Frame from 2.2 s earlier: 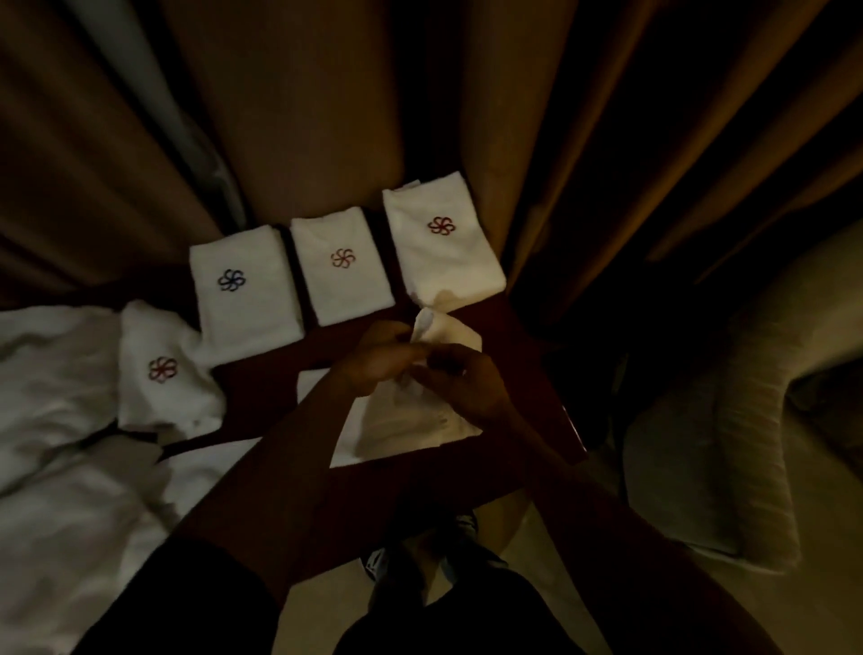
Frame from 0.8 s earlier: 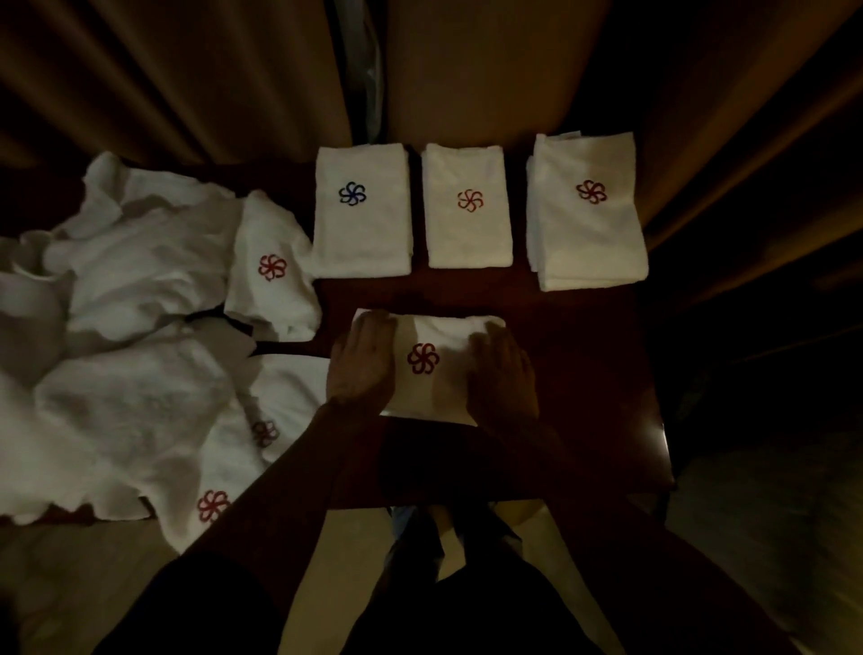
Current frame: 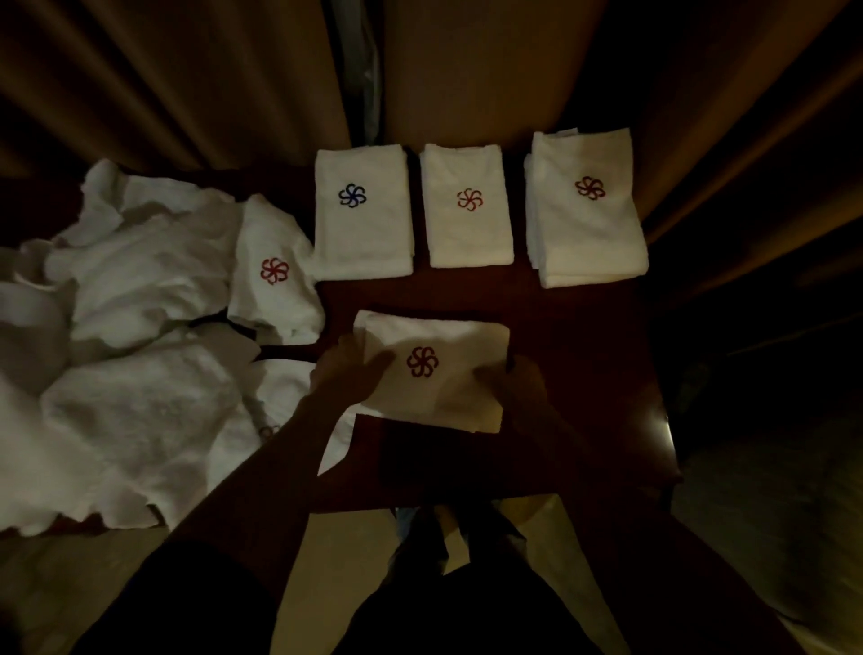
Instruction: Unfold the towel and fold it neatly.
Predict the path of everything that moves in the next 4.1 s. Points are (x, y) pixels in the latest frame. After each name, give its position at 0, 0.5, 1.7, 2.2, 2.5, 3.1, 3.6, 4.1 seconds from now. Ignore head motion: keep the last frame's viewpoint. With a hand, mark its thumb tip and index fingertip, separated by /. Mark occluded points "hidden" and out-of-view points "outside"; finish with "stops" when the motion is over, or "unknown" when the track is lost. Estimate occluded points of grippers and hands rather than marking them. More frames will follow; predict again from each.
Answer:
white towel with red flower emblem: (430, 371) (446, 338) (589, 219) (585, 221) (587, 215) (579, 209) (584, 211) (593, 200)
left hand: (393, 351)/(350, 338) (405, 303)/(368, 272) (577, 152)/(552, 127) (560, 202)/(545, 213) (558, 184)/(549, 173) (561, 190)/(540, 180) (556, 209)/(542, 208) (535, 208)/(500, 175)
right hand: (475, 365)/(499, 361) (504, 341)/(532, 329) (618, 247)/(635, 226) (662, 223)/(671, 218) (646, 239)/(664, 230) (633, 228)/(646, 230) (647, 226)/(636, 236) (568, 209)/(595, 186)

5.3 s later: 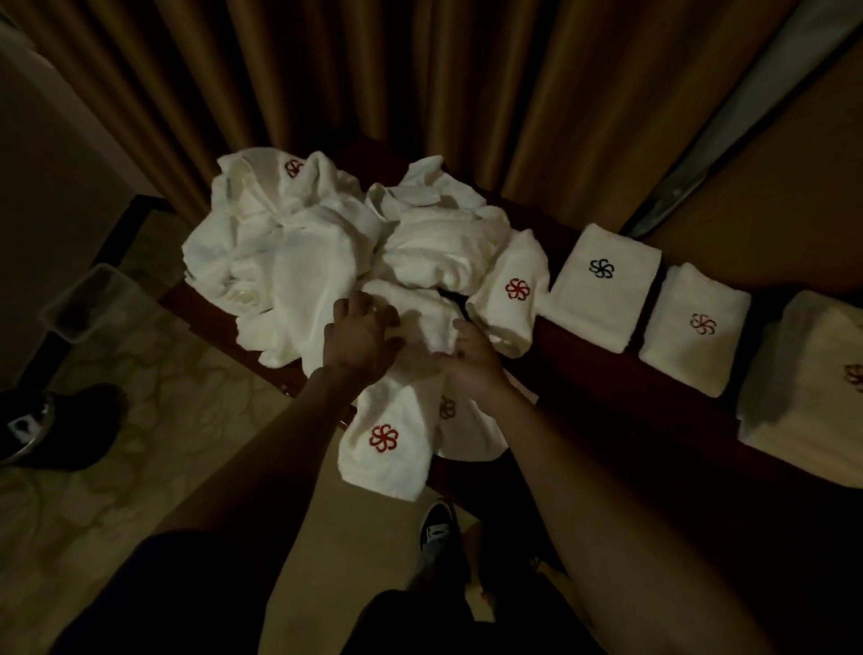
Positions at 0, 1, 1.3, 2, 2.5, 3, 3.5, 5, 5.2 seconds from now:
white towel with red flower emblem: (407, 371) (576, 372) (565, 389) (561, 397) (610, 402) (607, 412) (577, 435) (572, 419) (583, 468)
left hand: (404, 341)/(392, 319) (620, 341)/(626, 329) (571, 372)/(572, 353) (555, 387)/(551, 332) (581, 384)/(578, 360) (578, 378)/(559, 338) (530, 410)/(516, 371) (740, 510)/(720, 494) (740, 515)/(728, 496)
right hand: (427, 357)/(453, 322) (720, 412)/(710, 390) (719, 444)/(716, 433) (657, 454)/(671, 434) (781, 474)/(766, 460) (765, 480)/(776, 471) (733, 527)/(736, 518) (832, 614)/(827, 602) outside

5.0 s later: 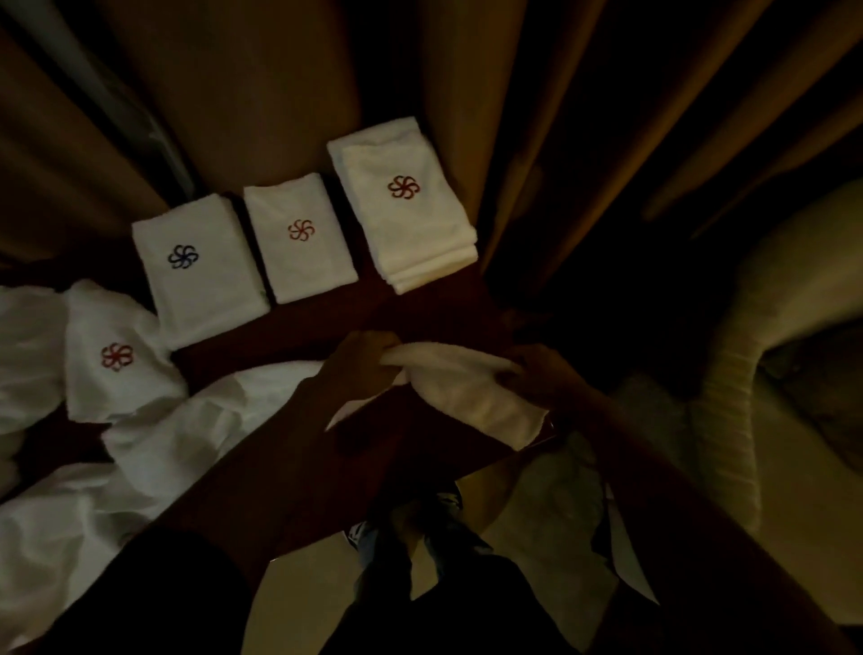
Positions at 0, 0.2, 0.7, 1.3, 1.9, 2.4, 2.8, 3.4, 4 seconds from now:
white towel with red flower emblem: (297, 392) (342, 415) (323, 394) (325, 386) (334, 386) (347, 378) (351, 389) (343, 394) (319, 384)
left hand: (402, 365)/(397, 358) (411, 365)/(404, 354) (413, 352)/(402, 344) (417, 404)/(412, 331) (386, 419)/(372, 335) (373, 408)/(339, 346) (234, 466)/(194, 418) (154, 459)/(107, 434) (140, 421)/(117, 409)
right hand: (496, 374)/(498, 362) (508, 348)/(506, 323) (497, 365)/(541, 352) (494, 329)/(514, 311) (478, 352)/(491, 321) (466, 366)/(469, 325) (367, 384)/(348, 340) (267, 451)/(247, 413) (241, 433)/(232, 383)

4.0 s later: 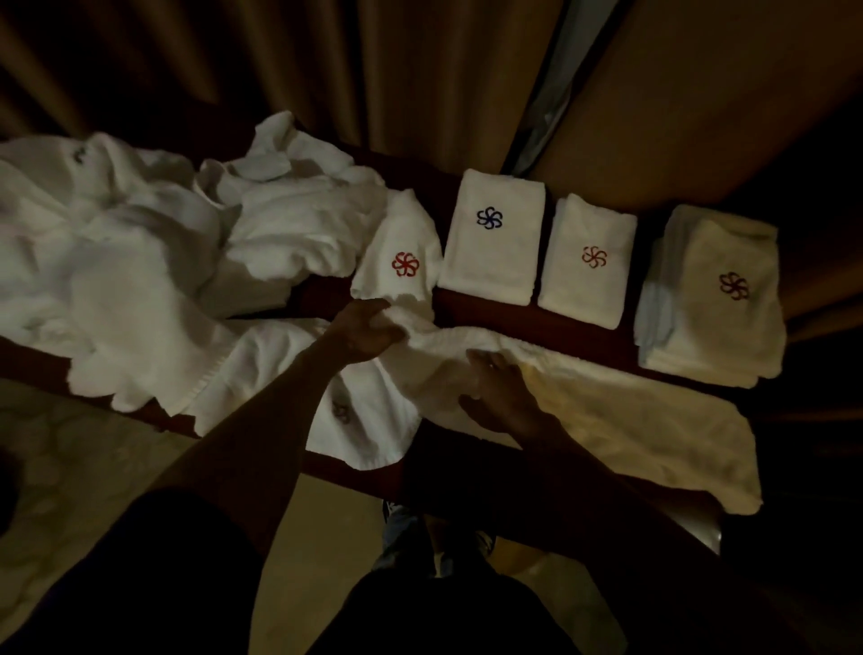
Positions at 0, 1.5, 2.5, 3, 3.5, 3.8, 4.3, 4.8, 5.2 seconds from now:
white towel with red flower emblem: (556, 402) (542, 394) (545, 410) (544, 411) (535, 407) (537, 403) (555, 413) (547, 418) (552, 419)
left hand: (409, 332)/(386, 306) (352, 332)/(335, 333) (341, 357)/(323, 342) (361, 368)/(350, 343) (529, 424)/(522, 409) (566, 455)/(560, 421) (576, 436)/(567, 432) (564, 470)/(544, 459) (591, 454)/(573, 415)
right hand: (459, 391)/(472, 345) (500, 392)/(512, 372) (508, 418)/(512, 421) (532, 415)/(523, 409) (622, 471)/(627, 444) (679, 485)/(686, 464) (714, 467)/(715, 462) (692, 506)/(690, 488) (708, 484)/(717, 472)

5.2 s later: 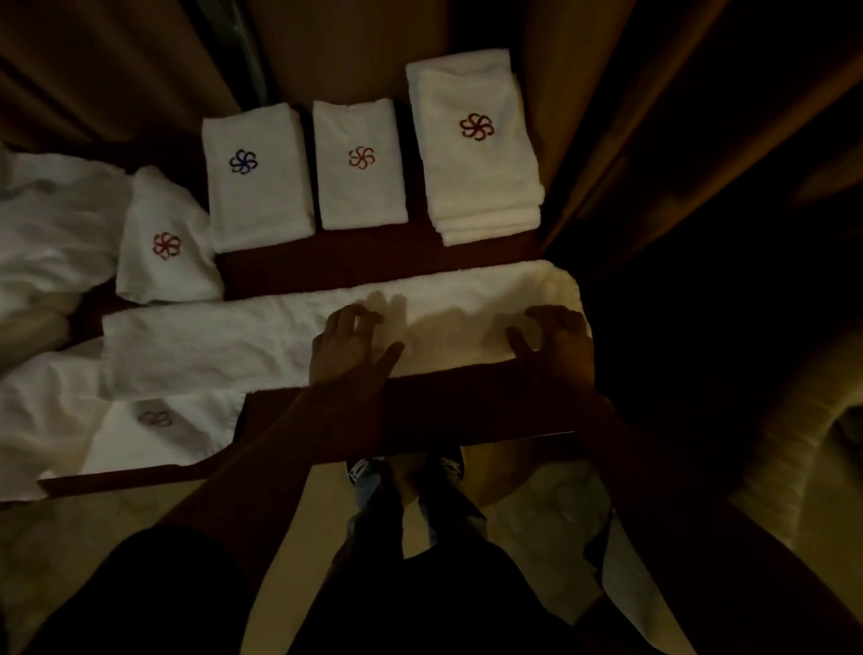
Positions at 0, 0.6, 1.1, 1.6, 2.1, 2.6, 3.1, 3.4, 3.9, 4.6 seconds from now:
white towel with red flower emblem: (345, 332) (345, 332) (345, 332) (345, 332) (333, 335) (335, 336) (331, 328) (378, 322) (431, 308) (432, 313)
left hand: (401, 348)/(377, 320) (394, 350)/(377, 310) (311, 377)/(283, 339) (124, 371)/(93, 344) (119, 335)/(104, 321) (128, 331)/(125, 328) (142, 252)/(142, 262) (253, 220)/(240, 229) (406, 260)/(396, 252) (385, 298)/(375, 282)
right hand: (508, 328)/(529, 313) (496, 344)/(525, 310) (435, 343)/(459, 299) (215, 354)/(229, 299) (136, 395)/(159, 363) (154, 398)/(163, 385) (156, 338)/(179, 334) (265, 307)/(287, 307) (393, 326)/(417, 331) (411, 330)/(438, 333)

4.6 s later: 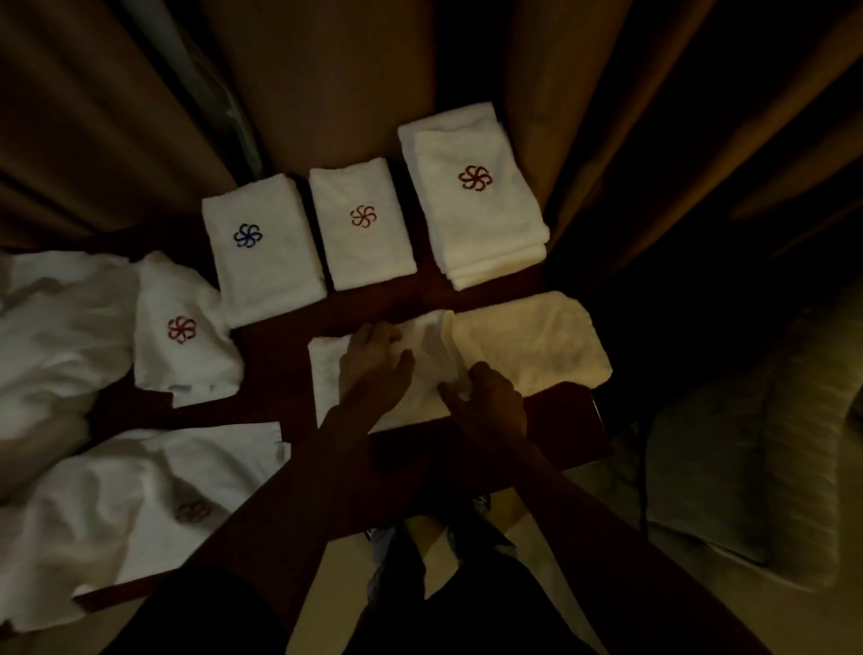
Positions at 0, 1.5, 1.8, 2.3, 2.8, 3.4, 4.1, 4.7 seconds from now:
white towel with red flower emblem: (456, 359) (448, 362) (440, 357) (445, 360) (447, 366) (354, 387) (344, 394) (334, 402)
left hand: (410, 353)/(397, 338) (570, 329)/(558, 295) (560, 324)/(554, 309) (563, 315)/(551, 287) (485, 309)/(494, 269) (302, 369)/(307, 353) (284, 378)/(291, 372) (284, 423)/(267, 400)
right hand: (441, 381)/(466, 379) (595, 362)/(630, 355) (590, 359)/(608, 363) (593, 357)/(621, 351) (533, 345)/(555, 309) (340, 429)/(350, 364) (308, 446)/(310, 415) (305, 415)/(308, 398)

